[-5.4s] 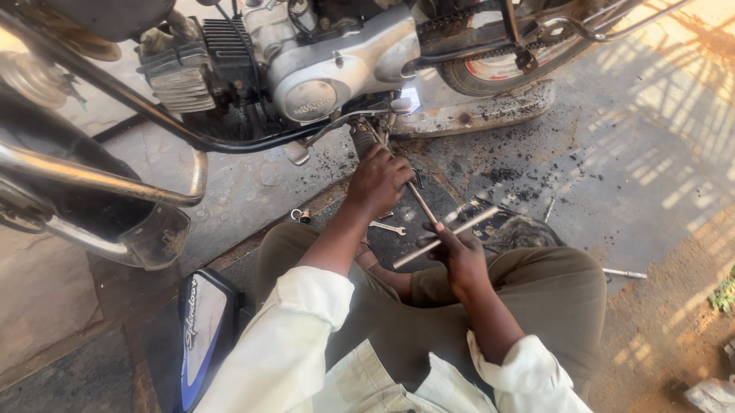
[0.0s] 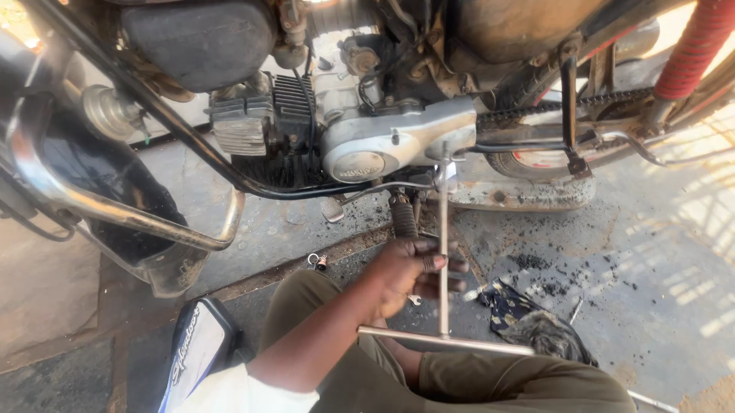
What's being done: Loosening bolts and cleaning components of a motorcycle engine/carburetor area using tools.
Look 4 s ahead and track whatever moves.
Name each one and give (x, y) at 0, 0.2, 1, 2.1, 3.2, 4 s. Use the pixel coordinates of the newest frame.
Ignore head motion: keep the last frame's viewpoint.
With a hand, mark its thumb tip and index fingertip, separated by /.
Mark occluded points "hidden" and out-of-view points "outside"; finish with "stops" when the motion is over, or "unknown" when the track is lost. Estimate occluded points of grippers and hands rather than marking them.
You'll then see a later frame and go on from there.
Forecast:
steel T-handle socket wrench: (443, 270) (459, 273) (409, 314) (388, 289) (448, 304) (447, 303)
dark greasy rag: (535, 326) (535, 326) (535, 326) (535, 326) (535, 326) (518, 337)
long thin bolt: hidden hidden hidden (456, 318) (579, 319) (568, 328)
left hand: (441, 256)/(452, 251) (446, 258)/(460, 255) (423, 310)/(435, 299) (414, 293)/(417, 289) (449, 281)/(462, 276) (437, 294)/(434, 303)

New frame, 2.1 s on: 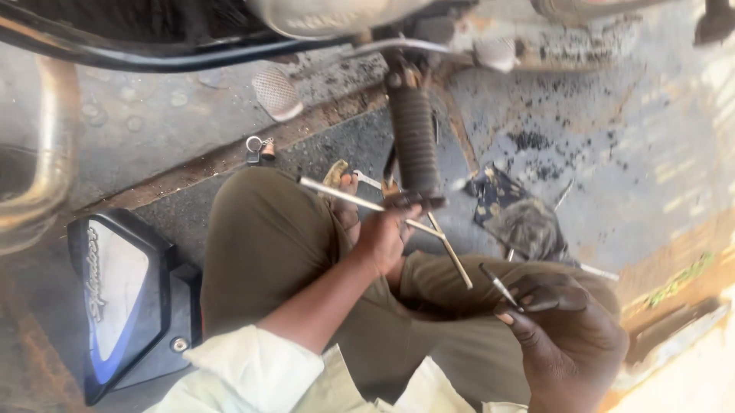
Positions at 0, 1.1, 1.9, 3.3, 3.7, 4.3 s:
steel T-handle socket wrench: (388, 212) (453, 226) (442, 211) (438, 216) stops
dark greasy rag: (519, 220) (519, 220) (506, 231) hidden hidden (565, 160)
long thin bolt: (501, 287) (614, 250) (558, 224) hidden hidden hidden
left hand: (417, 209)/(420, 203) (465, 197)/(479, 188) (438, 201)/(429, 205) (444, 206)/(476, 198) (409, 208)/(428, 198) (454, 221)/(455, 193)
right hand: (502, 312)/(525, 308) (625, 251)/(618, 244) (533, 251)/(543, 258) unknown

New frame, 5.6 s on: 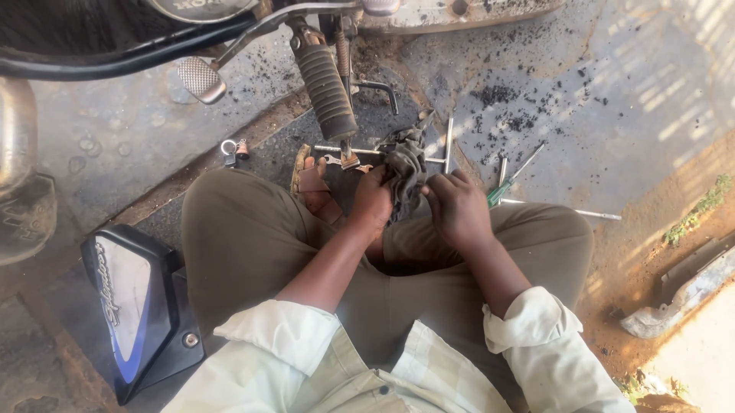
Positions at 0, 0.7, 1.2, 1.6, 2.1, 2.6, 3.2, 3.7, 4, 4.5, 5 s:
dark greasy rag: (403, 169) (401, 170) (401, 168) (397, 169) (398, 169) (400, 171) (392, 169) (395, 172) (400, 169) (388, 169) (391, 174)
long thin bolt: hidden hidden hidden hidden hidden hidden hidden hidden hidden (520, 271) (444, 185)
left hand: (402, 173)/(411, 173) (395, 172)/(403, 172) (392, 171)/(401, 169) (391, 169)/(397, 169) (398, 173)/(404, 175) (398, 175)/(402, 177) (391, 172)/(397, 173) (390, 172)/(398, 172) (397, 173)/(403, 174) (377, 167)/(385, 165) (375, 167)/(385, 165)
right hand: (422, 192)/(428, 187) (417, 191)/(422, 190) (410, 184)/(421, 184) (416, 181)/(416, 190) (421, 179)/(422, 200) (419, 175)/(420, 194) (414, 174)/(414, 195) (406, 184)/(416, 193) (424, 175)/(430, 206) (566, 273)/(545, 313) (472, 201)/(467, 202)

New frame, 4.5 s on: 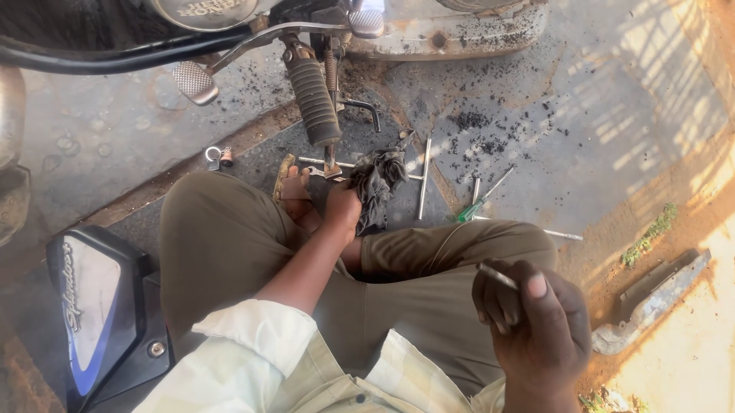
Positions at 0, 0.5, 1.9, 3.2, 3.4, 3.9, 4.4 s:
dark greasy rag: (377, 184) (379, 189) (393, 180) stops
long thin bolt: (498, 276) (430, 199) (454, 175) hidden hidden hidden hidden
left hand: (366, 182)/(374, 181) (365, 182)/(374, 181) (389, 218)/(384, 213) (385, 211)/(387, 200) (375, 210)/(377, 199) (382, 211)/(384, 201) (386, 200)/(385, 198)
right hand: (540, 278)/(521, 317) (455, 214)/(451, 216) (459, 184)/(456, 185) (447, 182)/(443, 182) (437, 193)/(437, 193) (421, 192)/(426, 187) (401, 200)/(407, 194)

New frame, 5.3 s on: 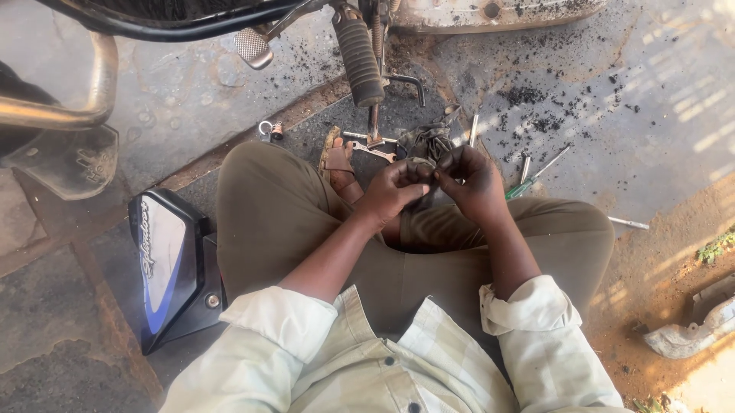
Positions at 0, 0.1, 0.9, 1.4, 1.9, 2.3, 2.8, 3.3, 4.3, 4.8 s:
long thin bolt: hidden hidden hidden hidden (442, 169) (441, 171) (430, 171) (419, 174) stops
left hand: (422, 190)/(430, 176) (427, 186)/(427, 174) (423, 178)/(419, 172) (412, 176)/(408, 171) (412, 166)/(415, 164) (416, 168)/(425, 161) (416, 168)/(428, 158) (404, 160)/(414, 157) (412, 161)/(420, 156) (413, 164)/(420, 158)
right hand: (438, 174)/(445, 168) (437, 175)/(443, 168) (429, 179)/(435, 170) (443, 173)/(442, 163) (441, 175)/(444, 168) (441, 176)/(443, 170) (433, 177)/(437, 179) (420, 180)/(429, 181) (425, 172)/(433, 179) (424, 175)/(432, 181)

